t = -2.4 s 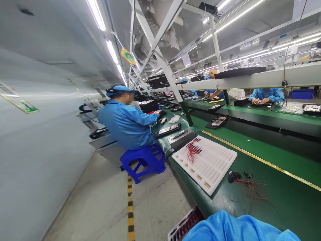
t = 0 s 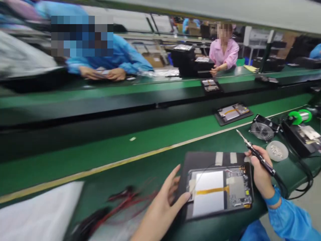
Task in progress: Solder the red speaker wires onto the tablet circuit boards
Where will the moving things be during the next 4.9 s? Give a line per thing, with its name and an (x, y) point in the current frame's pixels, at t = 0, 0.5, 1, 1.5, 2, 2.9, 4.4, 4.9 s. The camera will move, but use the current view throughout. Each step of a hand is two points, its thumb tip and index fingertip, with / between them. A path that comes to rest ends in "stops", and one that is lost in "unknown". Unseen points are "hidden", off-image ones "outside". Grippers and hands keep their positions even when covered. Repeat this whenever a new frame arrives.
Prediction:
black soldering iron: (260, 158) (251, 154) (250, 155) (249, 151) (248, 152) (250, 153) (244, 190) (254, 198)
open tablet with circuit board: (219, 186) (220, 181) (221, 180) (222, 181) (224, 179) (222, 179) (217, 177) (217, 177)
left hand: (185, 195)/(176, 169) (197, 203)/(201, 180) (191, 196)/(186, 169) (178, 194)/(183, 190) (190, 187)/(193, 184) (190, 192)/(190, 167) (227, 190)/(228, 196) (224, 185)/(224, 191)
right hand: (251, 157)/(251, 149) (242, 152)/(242, 146) (242, 153)/(243, 147) (244, 153)/(244, 145) (239, 151)/(240, 144) (239, 150)/(241, 142) (235, 190)/(235, 180) unknown

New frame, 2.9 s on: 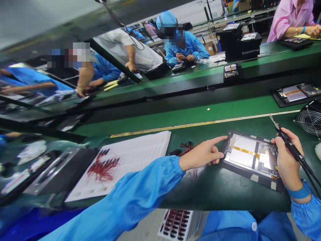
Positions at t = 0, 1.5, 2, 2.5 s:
black soldering iron: (290, 145) (274, 177) (285, 191) (296, 204)
left hand: (224, 158)/(227, 139) (255, 169)/(256, 175) (253, 164)/(253, 169) (253, 165)/(254, 168)
right hand: (277, 137)/(280, 130) (264, 173)/(265, 164) unknown

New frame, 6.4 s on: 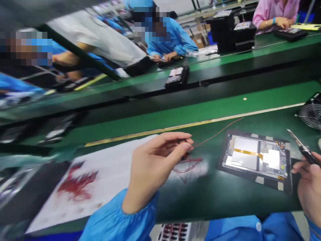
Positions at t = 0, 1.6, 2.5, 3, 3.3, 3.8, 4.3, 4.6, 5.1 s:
black soldering iron: (307, 153) hidden (309, 172) (307, 198) (303, 195) (294, 186) (303, 192) (300, 191) (300, 191)
small speaker with red wires: (185, 144) hidden (242, 124) (242, 128) (241, 129) (239, 130) stops
left hand: (190, 141)/(190, 137) (263, 157)/(264, 159) (259, 153)/(261, 157) (258, 159)/(260, 163) (258, 160)/(259, 164) stops

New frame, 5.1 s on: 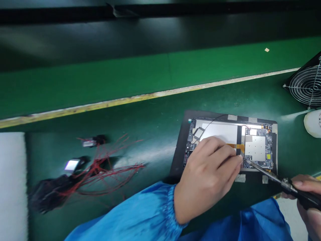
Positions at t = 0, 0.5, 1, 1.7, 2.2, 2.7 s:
black soldering iron: (288, 186) (302, 173) (305, 158) (290, 141) hidden hidden
open tablet with circuit board: (227, 147) (227, 147) (231, 143) (211, 21) stops
small speaker with red wires: (199, 133) (204, 128) (209, 137) hidden hidden hidden
left hand: (240, 158)/(240, 163) (237, 154)/(239, 160) (219, 156)/(230, 141) (240, 122)/(249, 120) (239, 118)/(246, 118) (239, 117)/(246, 116)
right hand: (307, 210)/(296, 191) outside/(306, 177) (300, 154)/(299, 144) (288, 138)/(285, 129) unknown

